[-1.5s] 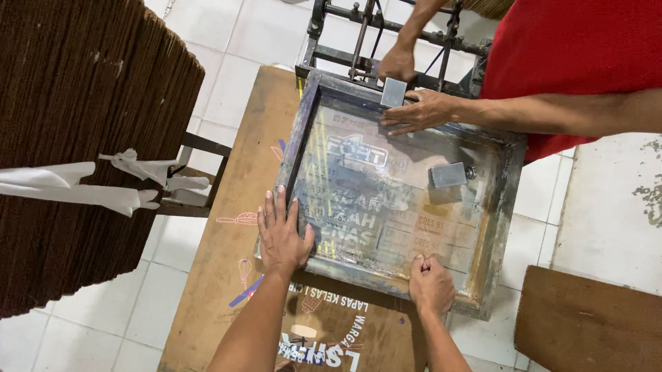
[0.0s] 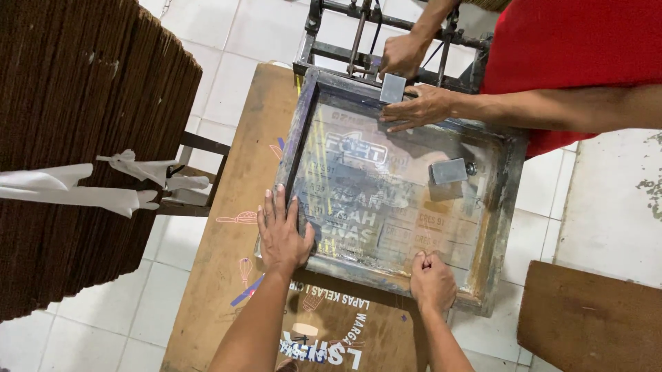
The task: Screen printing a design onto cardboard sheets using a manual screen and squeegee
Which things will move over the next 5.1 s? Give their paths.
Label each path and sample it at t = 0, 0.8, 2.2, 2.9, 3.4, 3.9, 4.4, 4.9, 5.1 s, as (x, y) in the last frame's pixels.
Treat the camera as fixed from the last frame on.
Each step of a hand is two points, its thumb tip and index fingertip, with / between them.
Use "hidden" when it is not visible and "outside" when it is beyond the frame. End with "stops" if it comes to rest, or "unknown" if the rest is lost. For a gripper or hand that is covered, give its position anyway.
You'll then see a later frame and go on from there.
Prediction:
left hand: (309, 226)/(295, 196) (309, 228)/(295, 199) (267, 350)/(251, 300) (263, 355)/(248, 303) (264, 353)/(250, 302) stops
right hand: (422, 256)/(422, 275) (422, 256)/(424, 269) (334, 368)/(366, 340) (337, 363)/(373, 336) outside/(372, 343) outside/(371, 345) outside/(369, 347) outside/(357, 362) outside/(358, 361)

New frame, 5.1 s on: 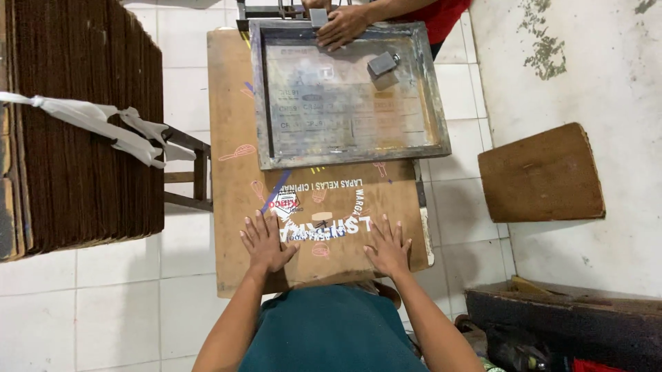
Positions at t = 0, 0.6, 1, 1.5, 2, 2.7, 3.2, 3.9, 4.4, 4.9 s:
right hand: (366, 248)/(370, 222) (366, 248)/(369, 223) (367, 249)/(369, 224) (367, 249)/(369, 224) (370, 247)/(368, 227) (372, 244)/(380, 251) stops

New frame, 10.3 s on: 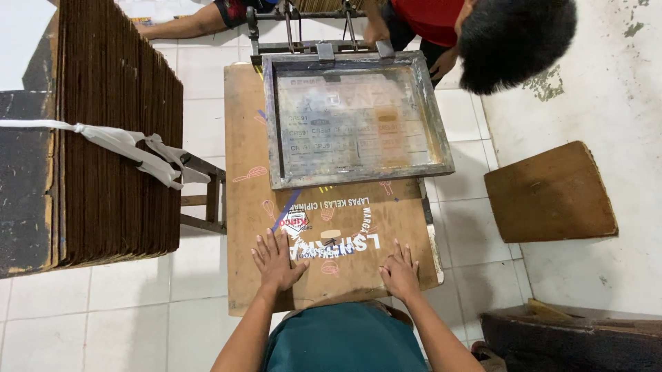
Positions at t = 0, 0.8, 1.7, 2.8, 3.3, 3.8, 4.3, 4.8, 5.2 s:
left hand: (309, 263)/(284, 232) (310, 264)/(284, 232) (309, 265)/(284, 231) (310, 264)/(285, 231) (311, 264)/(285, 231) (311, 264)/(285, 232) (311, 263)/(284, 230) (322, 257)/(286, 235) (319, 251)/(280, 229)
right hand: (382, 270)/(389, 275) (380, 271)/(387, 275) (378, 273)/(386, 277) (378, 275)/(386, 278) (378, 274)/(386, 276) (377, 275)/(386, 277) (377, 276)/(386, 264) (403, 239)/(405, 236) (391, 230)/(406, 204)

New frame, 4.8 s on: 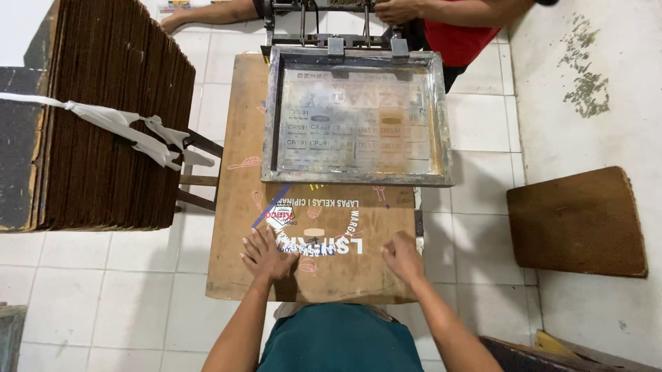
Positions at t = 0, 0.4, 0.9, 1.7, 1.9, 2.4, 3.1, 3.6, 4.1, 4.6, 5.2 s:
right hand: (383, 248)/(387, 246) (374, 237)/(395, 212) stops

